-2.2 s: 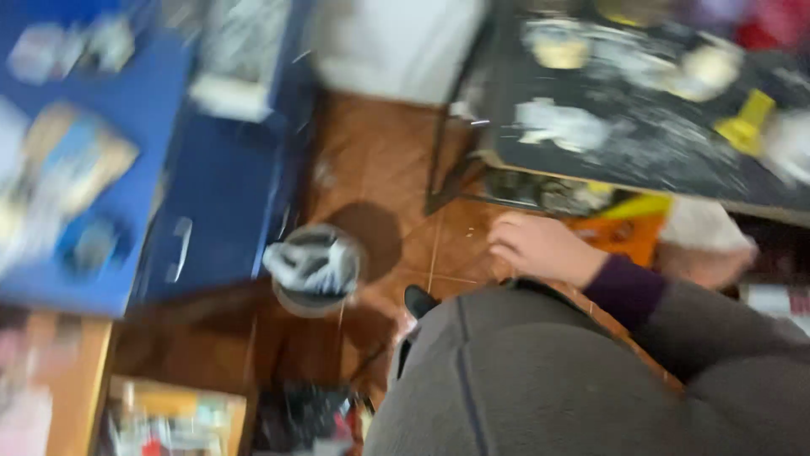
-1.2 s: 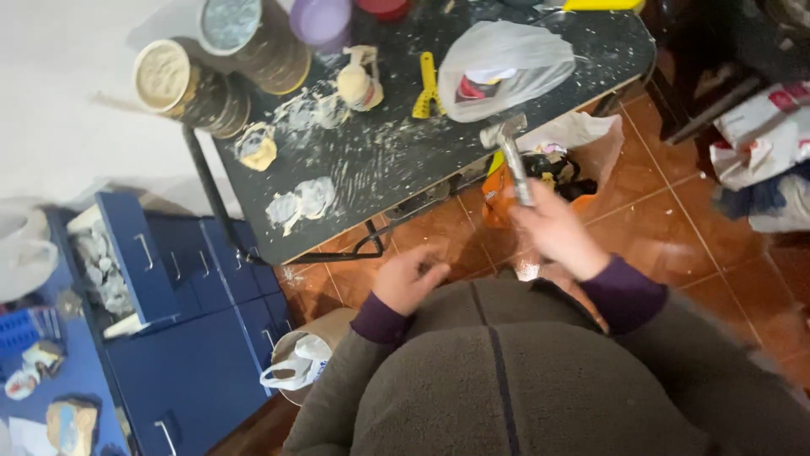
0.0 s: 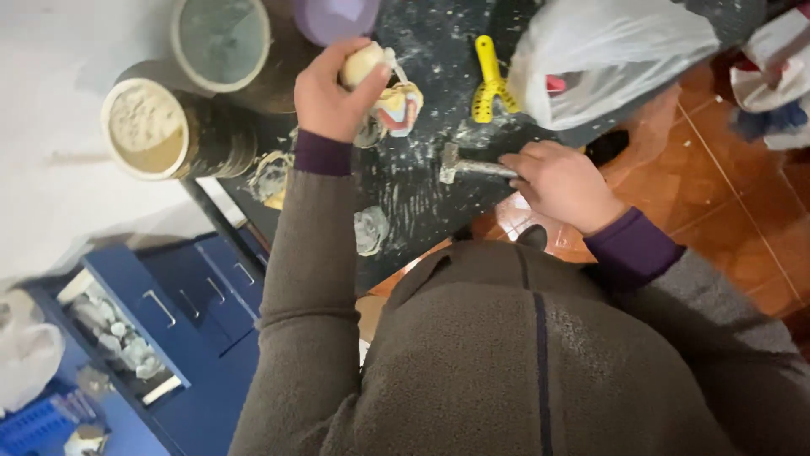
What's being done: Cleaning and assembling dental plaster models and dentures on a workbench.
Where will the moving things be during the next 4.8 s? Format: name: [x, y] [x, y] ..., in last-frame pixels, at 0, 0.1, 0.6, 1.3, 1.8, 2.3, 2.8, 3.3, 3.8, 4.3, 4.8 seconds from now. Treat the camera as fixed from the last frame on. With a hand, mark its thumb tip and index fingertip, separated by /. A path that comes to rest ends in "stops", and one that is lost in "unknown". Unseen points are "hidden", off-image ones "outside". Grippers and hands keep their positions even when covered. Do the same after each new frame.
small metal hammer: [478, 166] [478, 166] [565, 154] outside [771, 151] [770, 158] [698, 180] [749, 188] [718, 215] [717, 202] [697, 201]
white hinged dental articulator: [390, 70] [377, 74] [421, 120] [792, 208] [752, 202] [713, 166] [700, 167] [687, 168] [696, 159] [669, 159] [625, 157]
white plaster dental cast: [364, 66] [348, 51] [391, 73] [745, 166] [670, 186] [648, 167] [647, 165] [640, 165] [635, 169] [604, 193] [615, 177]
yellow and grey dental cast: [400, 109] [395, 110] [457, 158] [797, 240] [772, 216] [715, 160] [703, 154] [695, 158] [688, 162] [679, 157] [587, 140]
left hand: [383, 67]/[366, 43] [363, 41]/[353, 41] [370, 22]/[390, 63] [732, 183]/[752, 135] [666, 206]/[679, 164] [643, 184]/[645, 145] [641, 183]/[635, 146] [633, 179]/[626, 146] [634, 181]/[616, 147] [614, 178]/[611, 184] [606, 151]/[622, 168]
right hand: [517, 187]/[503, 162] [516, 190]/[503, 163] [546, 187]/[561, 184] [755, 219]/[802, 216] [743, 197]/[761, 187] [764, 194]/[769, 198] [714, 212]/[708, 214] [765, 223]/[753, 218] [740, 243]/[725, 236] [733, 238]/[725, 235] [716, 233]/[704, 233]

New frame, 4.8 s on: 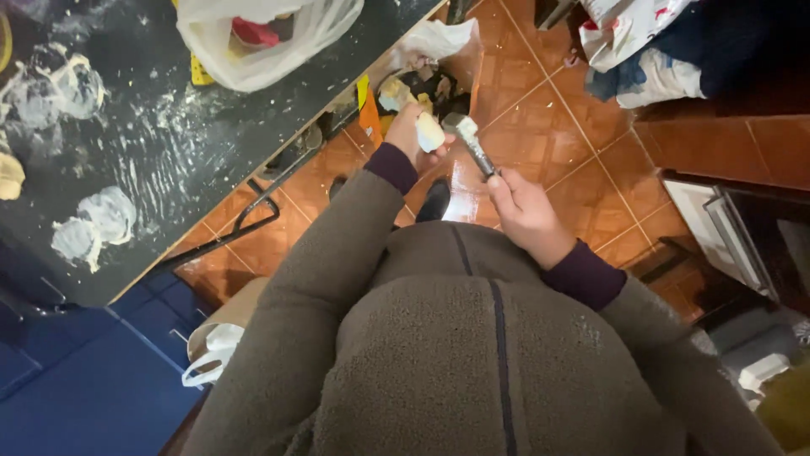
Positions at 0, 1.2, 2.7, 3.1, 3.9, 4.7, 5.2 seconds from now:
small metal hammer: [476, 149] [459, 154] [465, 131] [519, 121] [508, 137] [528, 152] [544, 178]
white hinged dental articulator: [411, 108] [405, 108] [416, 88] [428, 87] [428, 87] [428, 87] [428, 98]
white plaster dental cast: [429, 133] [425, 138] [426, 123] [413, 134] [338, 143] [213, 102] [213, 102]
yellow and grey dental cast: [394, 94] [387, 102] [397, 85] [405, 96] [418, 115] [418, 115] [417, 123]
left hand: [419, 107]/[437, 124] [414, 104]/[432, 119] [408, 97]/[428, 117] [405, 111]/[418, 109] [366, 145]/[331, 104] [445, 140]/[439, 135] [427, 122]/[411, 108]
right hand: [490, 181]/[488, 182] [483, 181]/[493, 179] [478, 176]/[486, 174] [527, 153]/[531, 170] [523, 164]/[530, 180] [535, 170]/[537, 174] [544, 190]/[545, 200]

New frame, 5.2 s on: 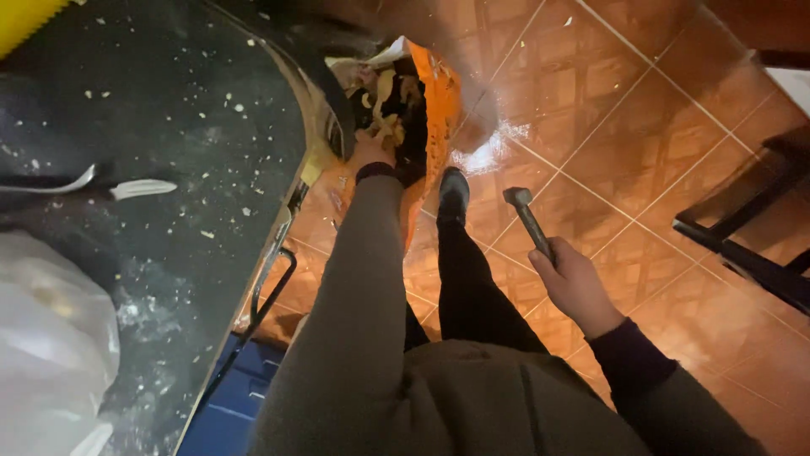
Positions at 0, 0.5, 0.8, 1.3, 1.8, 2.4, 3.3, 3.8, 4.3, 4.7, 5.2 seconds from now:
small metal hammer: [532, 225] [493, 209] [465, 216] [508, 263] [504, 297] [506, 317] [426, 248] [425, 230] [432, 206] [416, 228] [417, 224]
white hinged dental articulator: [382, 111] [355, 136] [422, 212] [452, 266] [457, 287] [421, 224] [370, 183] [355, 169] [350, 165] [344, 179] [359, 167]
yellow and grey dental cast: [387, 132] [367, 185] [400, 233] [424, 253] [418, 256] [420, 237] [405, 207] [393, 190] [391, 185] [385, 200] [393, 192]
left hand: [392, 142]/[370, 128] [338, 172]/[348, 164] [379, 222]/[395, 201] [455, 330]/[376, 255] [424, 323]/[384, 280] [442, 316]/[423, 260] [365, 199]/[397, 208] [352, 189]/[381, 186] [349, 189]/[376, 187] [333, 194]/[367, 187] [352, 190]/[378, 185]
right hand: [532, 251]/[539, 252] [489, 240]/[505, 240] [442, 272]/[463, 268] [456, 288]/[479, 301] [523, 341]/[525, 333] [514, 363]/[505, 323] [460, 282]/[464, 279] [461, 251]/[465, 249] [445, 256]/[455, 249] [446, 256]/[460, 251] [450, 260]/[458, 253]

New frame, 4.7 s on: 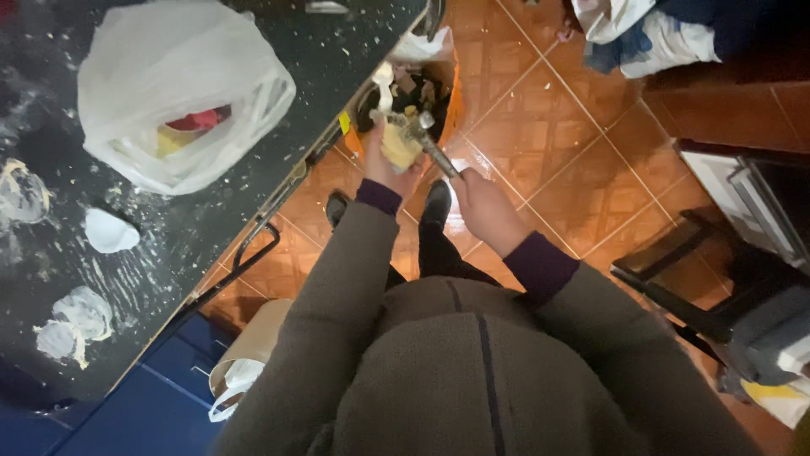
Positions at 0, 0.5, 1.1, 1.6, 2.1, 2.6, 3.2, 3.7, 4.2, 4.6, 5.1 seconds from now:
small metal hammer: [435, 152] [433, 154] [431, 145] [433, 151] [433, 148] [462, 126] [444, 135] [449, 129] [432, 141] [469, 78] [468, 81]
white hinged dental articulator: [385, 101] [392, 104] [387, 102] [383, 100] [387, 98] [379, 99] [380, 96] [377, 99] [383, 98] [425, 98] [425, 99]
yellow and grey dental cast: [401, 146] [404, 148] [403, 147] [398, 141] [401, 137] [395, 134] [394, 132] [394, 138] [398, 146] [418, 145] [415, 148]
left hand: [374, 109]/[402, 113] [381, 122]/[403, 124] [376, 114]/[401, 117] [376, 114]/[398, 113] [378, 111]/[401, 113] [371, 107]/[397, 113] [372, 110]/[395, 112] [369, 108]/[395, 113] [375, 112]/[396, 114] [443, 163]/[423, 117] [432, 161]/[411, 117]
right hand: [457, 176]/[465, 181] [456, 187]/[460, 188] [449, 180]/[456, 182] [450, 183]/[459, 186] [459, 166]/[463, 176] [455, 172]/[459, 175] [457, 172]/[463, 180] [447, 175]/[452, 177] [442, 169]/[449, 174] [432, 119]/[449, 116] [424, 129]/[446, 109]

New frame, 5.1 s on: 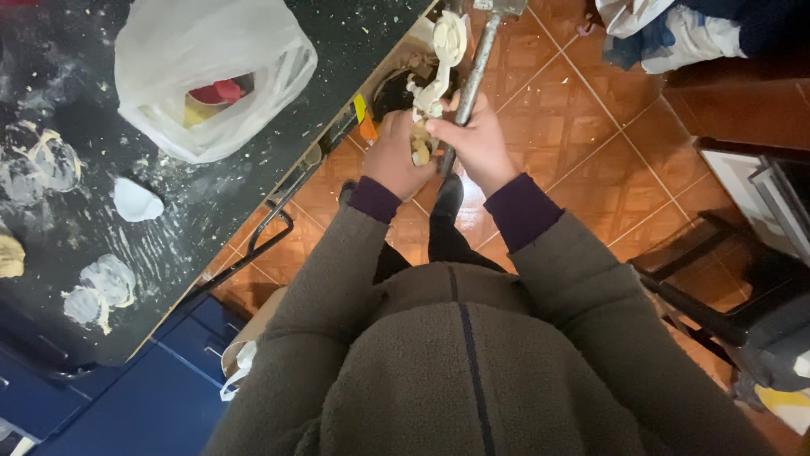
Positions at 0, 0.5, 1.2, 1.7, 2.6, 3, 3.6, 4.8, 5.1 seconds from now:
small metal hammer: [475, 79] [505, 78] [517, 92] [514, 91] [575, 78] [575, 68] [504, 121] [456, 135] [454, 136]
white hinged dental articulator: [432, 96] [459, 102] [472, 113] [464, 112] [512, 87] [507, 83] [439, 159] [392, 168] [408, 155]
yellow and grey dental cast: [421, 144] [437, 141] [445, 144] [447, 150] [395, 112] hidden hidden hidden hidden
left hand: [438, 158]/[418, 113] [406, 131]/[410, 118] [466, 163]/[429, 135] [456, 173]/[429, 152] [414, 121]/[384, 105] [435, 114]/[442, 125] [440, 184]/[441, 115] [398, 151]/[401, 149] [415, 131]/[415, 138]
right hand: [431, 125]/[453, 106] [459, 126]/[478, 119] [473, 135]/[490, 132] [461, 130]/[485, 114] [516, 100]/[538, 97] [508, 103]/[535, 104] [454, 189]/[476, 168] [455, 169]/[456, 164] [463, 162]/[464, 162]

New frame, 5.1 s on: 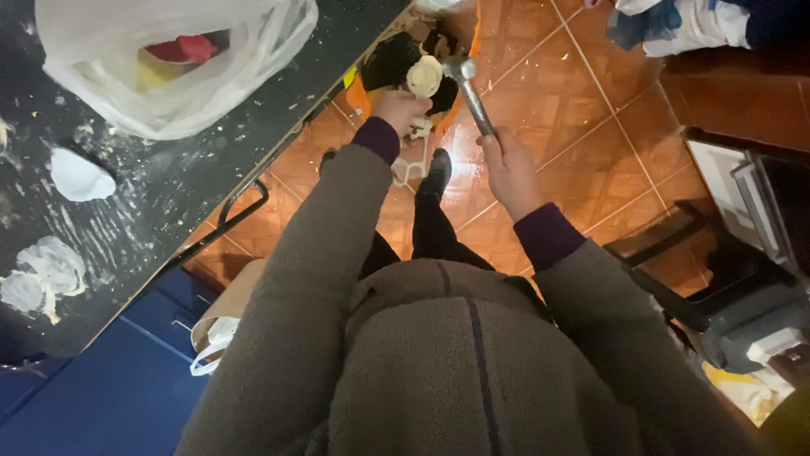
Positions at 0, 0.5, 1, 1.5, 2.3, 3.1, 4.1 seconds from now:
small metal hammer: [476, 106] [466, 108] [510, 83] [464, 123] [469, 100] [516, 44] [477, 63]
left hand: [430, 97]/[428, 105] [425, 112]/[417, 117] [427, 100]/[425, 104] [418, 91]/[420, 93] [424, 113]/[423, 118] [425, 154]/[407, 96] [417, 142]/[403, 139]
right hand: [484, 137]/[483, 138] [485, 136]/[490, 140] [487, 128]/[484, 135] [478, 145]/[485, 149] [477, 138]/[476, 138] [471, 88]/[488, 94] [443, 110]/[457, 104]

